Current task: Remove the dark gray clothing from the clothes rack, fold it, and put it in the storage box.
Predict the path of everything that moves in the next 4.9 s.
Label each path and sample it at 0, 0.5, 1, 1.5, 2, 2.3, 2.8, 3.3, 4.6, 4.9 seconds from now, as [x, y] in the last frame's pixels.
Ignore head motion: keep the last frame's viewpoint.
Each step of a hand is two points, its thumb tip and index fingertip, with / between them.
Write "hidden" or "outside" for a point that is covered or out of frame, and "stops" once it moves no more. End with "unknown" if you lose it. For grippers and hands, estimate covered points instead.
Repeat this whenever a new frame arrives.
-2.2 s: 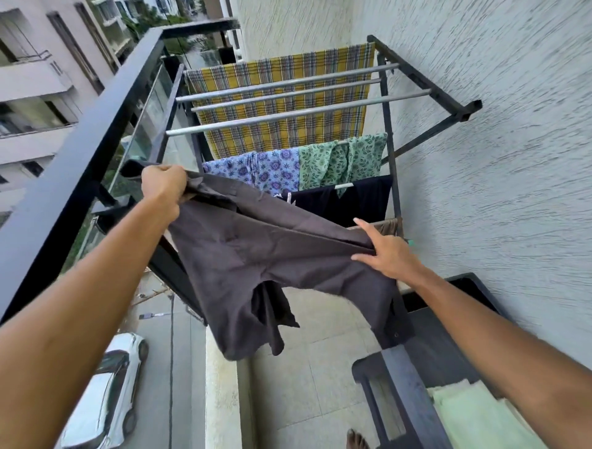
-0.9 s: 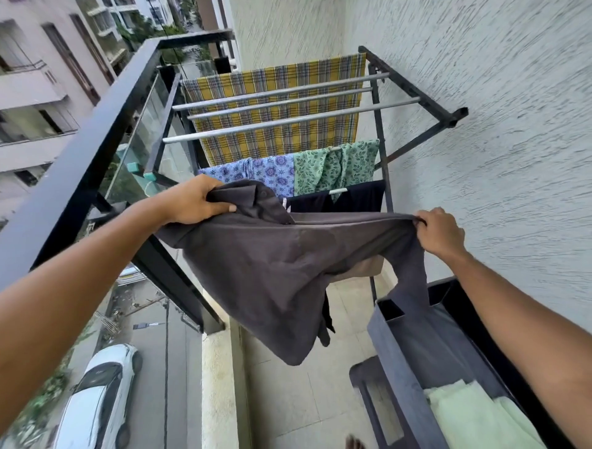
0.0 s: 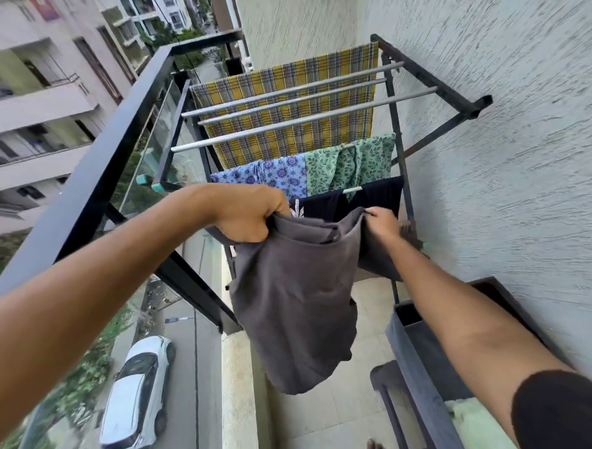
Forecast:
dark gray garment: [296, 292] [292, 311] [271, 316] [285, 343] [325, 374] [327, 343] [314, 382] [315, 380] [323, 395] [373, 397]
left hand: [253, 225]/[267, 248] [260, 247]/[281, 237] [238, 254]/[256, 254] [265, 252]/[249, 200] [296, 324]/[286, 311] [315, 329]/[291, 301] [304, 324]/[293, 302] [285, 356]/[296, 332] [297, 354]/[296, 352] [341, 330]/[350, 330]
right hand: [368, 218]/[361, 219] [311, 262]/[305, 270] [294, 348]/[291, 321] [311, 343]/[304, 327] [344, 321]/[334, 317] [348, 319]/[334, 323] [321, 341]/[343, 287] [354, 322]/[353, 290] [364, 361]/[363, 362] [425, 349]/[430, 352]

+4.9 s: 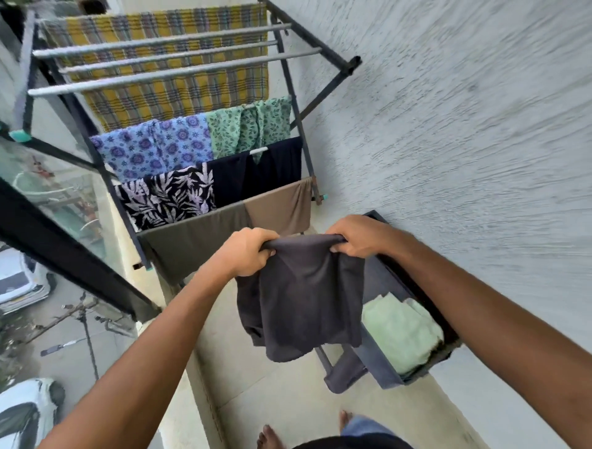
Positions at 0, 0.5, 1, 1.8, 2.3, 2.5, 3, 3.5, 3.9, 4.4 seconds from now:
dark gray garment: [302, 296] [409, 204] [391, 292] [372, 276] [364, 276] [366, 272] [368, 274] [372, 275] [373, 270] [419, 304]
left hand: [269, 252]/[277, 251] [364, 186]/[386, 168] [382, 324]/[388, 318] [356, 272]/[353, 270] [346, 265]/[342, 252] [368, 288]/[355, 260] [368, 305]/[359, 268] [368, 296]/[362, 279] [363, 276]/[373, 265] [379, 305]/[407, 307]
right hand: [335, 250]/[338, 250] [444, 180]/[423, 179] [441, 335]/[422, 330] [392, 264]/[389, 265] [373, 264]/[371, 252] [362, 270]/[360, 260] [375, 287]/[371, 271] [387, 305]/[371, 278] [391, 277]/[379, 266] [419, 340]/[413, 321]

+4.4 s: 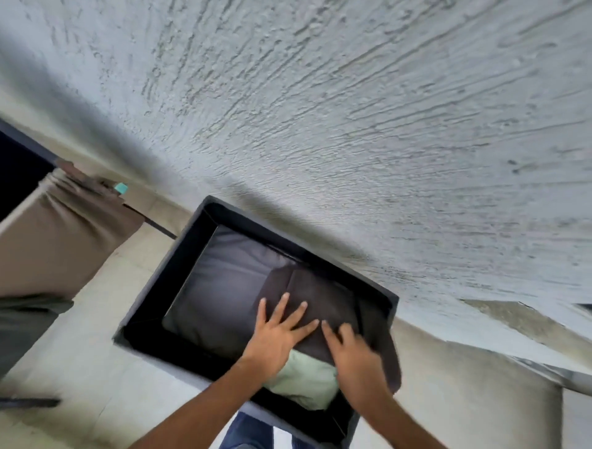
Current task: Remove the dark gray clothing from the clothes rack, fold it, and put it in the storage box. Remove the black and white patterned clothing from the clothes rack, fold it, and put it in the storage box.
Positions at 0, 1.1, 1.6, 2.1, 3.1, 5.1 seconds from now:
dark gray garment: [326, 310] [309, 325] [305, 329] [297, 340] stops
left hand: [277, 355]/[313, 329] [280, 380]/[291, 312] [300, 359]/[294, 304] [249, 345]/[252, 334] outside outside
right hand: [341, 373]/[326, 340] [306, 346]/[325, 327] [309, 346]/[326, 325] [324, 342]/[319, 335] outside outside

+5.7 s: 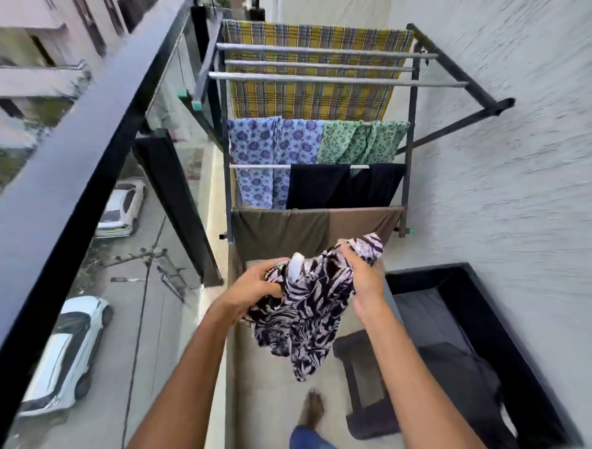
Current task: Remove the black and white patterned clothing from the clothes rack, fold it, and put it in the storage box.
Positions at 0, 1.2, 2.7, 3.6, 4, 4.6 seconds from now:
black and white leaf-print garment: [307, 301] [328, 334] [356, 345] [325, 319] [325, 375] [332, 356]
left hand: [281, 298]/[299, 267] [319, 309]/[338, 303] [344, 295]/[351, 282] [303, 312]/[302, 310] [293, 360]/[295, 357] [296, 343]/[305, 337]
right hand: [338, 241]/[349, 242] [344, 292]/[340, 281] [382, 290]/[381, 284] [344, 303]/[336, 306] [354, 337]/[350, 343] [378, 318]/[359, 322]

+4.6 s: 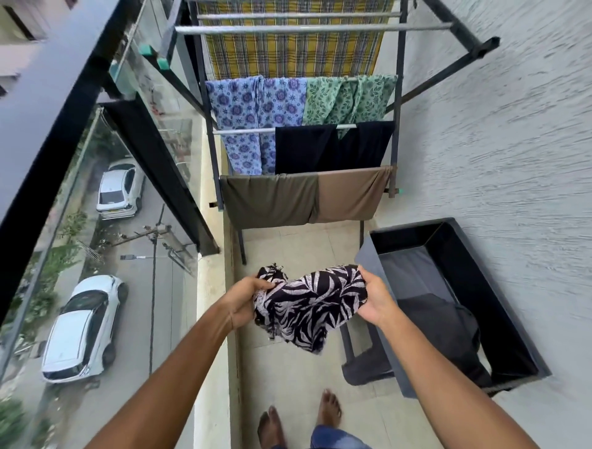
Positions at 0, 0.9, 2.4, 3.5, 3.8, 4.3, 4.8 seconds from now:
black and white leaf-print garment: [310, 304] [319, 311] [417, 189] [459, 312] [435, 300] [415, 303] [415, 293]
left hand: [274, 292]/[284, 288] [266, 286]/[280, 280] [370, 127]/[379, 123] [439, 328]/[437, 325] [402, 272]/[399, 274] [382, 277]/[375, 273] [431, 335]/[423, 300]
right hand: [355, 269]/[337, 274] [352, 274]/[383, 250] [523, 128]/[510, 117] [537, 315]/[525, 315] [462, 265]/[451, 263] [449, 277]/[444, 269] [464, 318]/[452, 304]

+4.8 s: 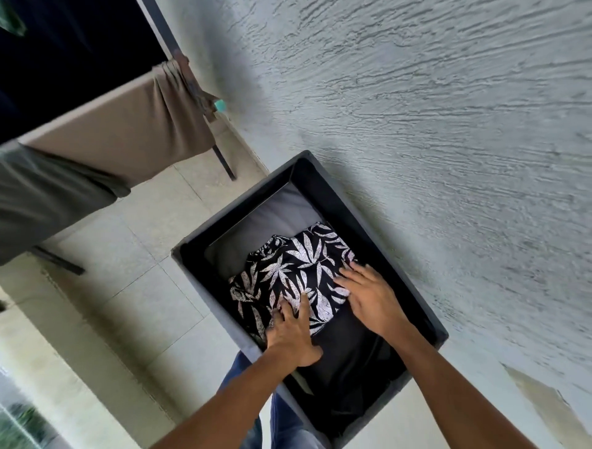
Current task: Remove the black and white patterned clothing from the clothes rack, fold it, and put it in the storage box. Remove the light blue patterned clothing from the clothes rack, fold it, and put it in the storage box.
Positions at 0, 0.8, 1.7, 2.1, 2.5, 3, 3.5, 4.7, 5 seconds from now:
black and white leaf-print garment: [291, 278] [318, 263] [275, 241] [276, 242] [273, 243] [253, 254] [253, 254] hidden hidden
left hand: [318, 349]/[301, 292] [266, 265]/[290, 252] [230, 247]/[247, 241] [241, 262]/[264, 230] [238, 261]/[275, 224] [146, 275]/[155, 261] outside outside outside
right hand: [354, 295]/[337, 279] [382, 266]/[356, 250] [273, 308]/[267, 289] [269, 292]/[270, 261] [274, 294]/[277, 247] [235, 268]/[231, 260] outside outside outside

